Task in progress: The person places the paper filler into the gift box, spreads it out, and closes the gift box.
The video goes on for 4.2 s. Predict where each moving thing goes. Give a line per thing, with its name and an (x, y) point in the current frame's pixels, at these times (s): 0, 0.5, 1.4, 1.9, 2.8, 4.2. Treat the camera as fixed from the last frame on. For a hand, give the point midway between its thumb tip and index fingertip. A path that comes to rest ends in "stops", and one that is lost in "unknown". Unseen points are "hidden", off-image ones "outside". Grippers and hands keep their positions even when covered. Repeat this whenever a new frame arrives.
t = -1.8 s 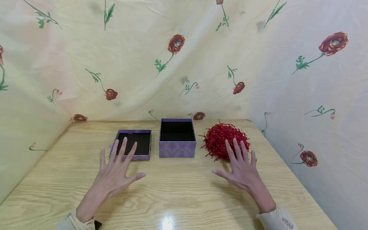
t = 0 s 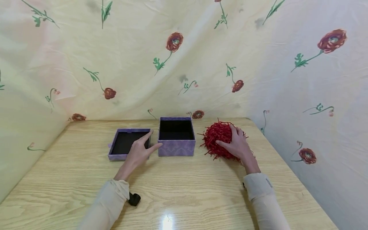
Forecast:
red shredded paper filler: (223, 140) (222, 140) (222, 140) (222, 138) (214, 127) (179, 124)
right hand: (230, 133) (228, 135) (232, 136) (234, 134) (226, 122) (188, 118)

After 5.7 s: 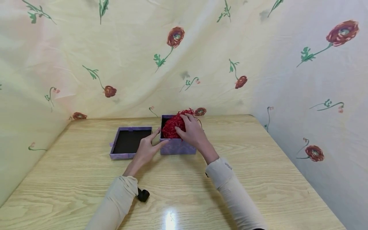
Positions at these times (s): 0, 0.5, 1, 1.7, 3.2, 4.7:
right hand: (185, 121) (178, 123) (178, 128) (182, 121) (180, 126) (189, 135)

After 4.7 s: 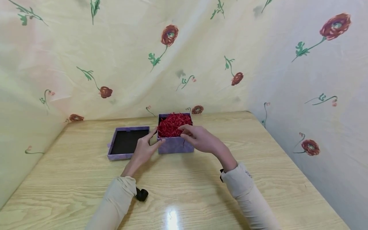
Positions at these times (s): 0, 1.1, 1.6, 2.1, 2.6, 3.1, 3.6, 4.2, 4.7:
right hand: (185, 133) (175, 129) (169, 129) (171, 127) (173, 128) (172, 127) (176, 120) (177, 123) (177, 124)

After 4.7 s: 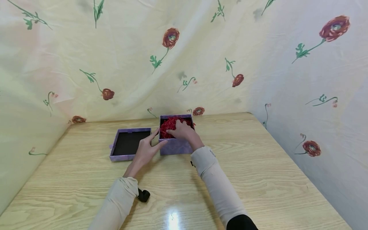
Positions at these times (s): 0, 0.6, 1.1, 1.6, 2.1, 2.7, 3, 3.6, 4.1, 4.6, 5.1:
left hand: (168, 134) (169, 134) (168, 134) (168, 134) (168, 134) (168, 134) (168, 134) (168, 134) (155, 132) (143, 133) (130, 137)
right hand: (179, 126) (176, 124) (178, 125) (175, 125) (176, 126) (176, 127) (177, 126) (178, 124) (165, 129) (152, 142) (151, 145)

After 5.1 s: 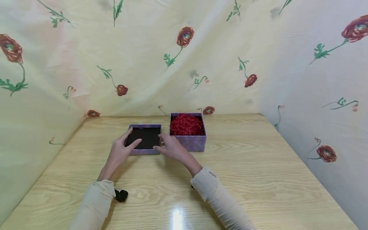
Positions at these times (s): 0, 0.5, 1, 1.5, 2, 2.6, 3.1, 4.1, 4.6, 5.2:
purple gift box lid with bow: (143, 139) (143, 139) (142, 139) (143, 139) (141, 138) (139, 137) (138, 131) (152, 119) (166, 116) (179, 115)
left hand: (142, 133) (133, 139) (134, 143) (134, 144) (132, 143) (130, 141) (128, 138) (142, 126) (157, 122) (170, 120)
right hand: (162, 142) (162, 145) (160, 144) (159, 145) (157, 141) (155, 140) (157, 132) (171, 123) (186, 120) (200, 120)

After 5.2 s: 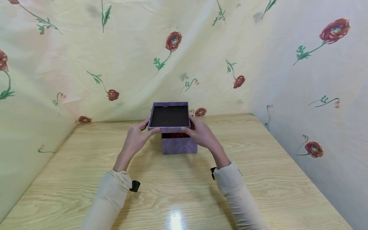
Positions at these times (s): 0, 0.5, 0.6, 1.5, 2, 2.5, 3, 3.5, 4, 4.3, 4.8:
purple gift box lid with bow: (170, 117) (178, 117) (179, 117) (181, 109) (181, 107) (178, 107) (179, 110) (179, 115) (179, 121) stops
left hand: (161, 123) (169, 121) (170, 121) (172, 118) (169, 111) (163, 106) (165, 110) (168, 118) (170, 127) (170, 129) unknown
right hand: (191, 121) (197, 120) (198, 120) (201, 113) (202, 108) (199, 109) (200, 110) (199, 117) (198, 126) (199, 128) (199, 130)

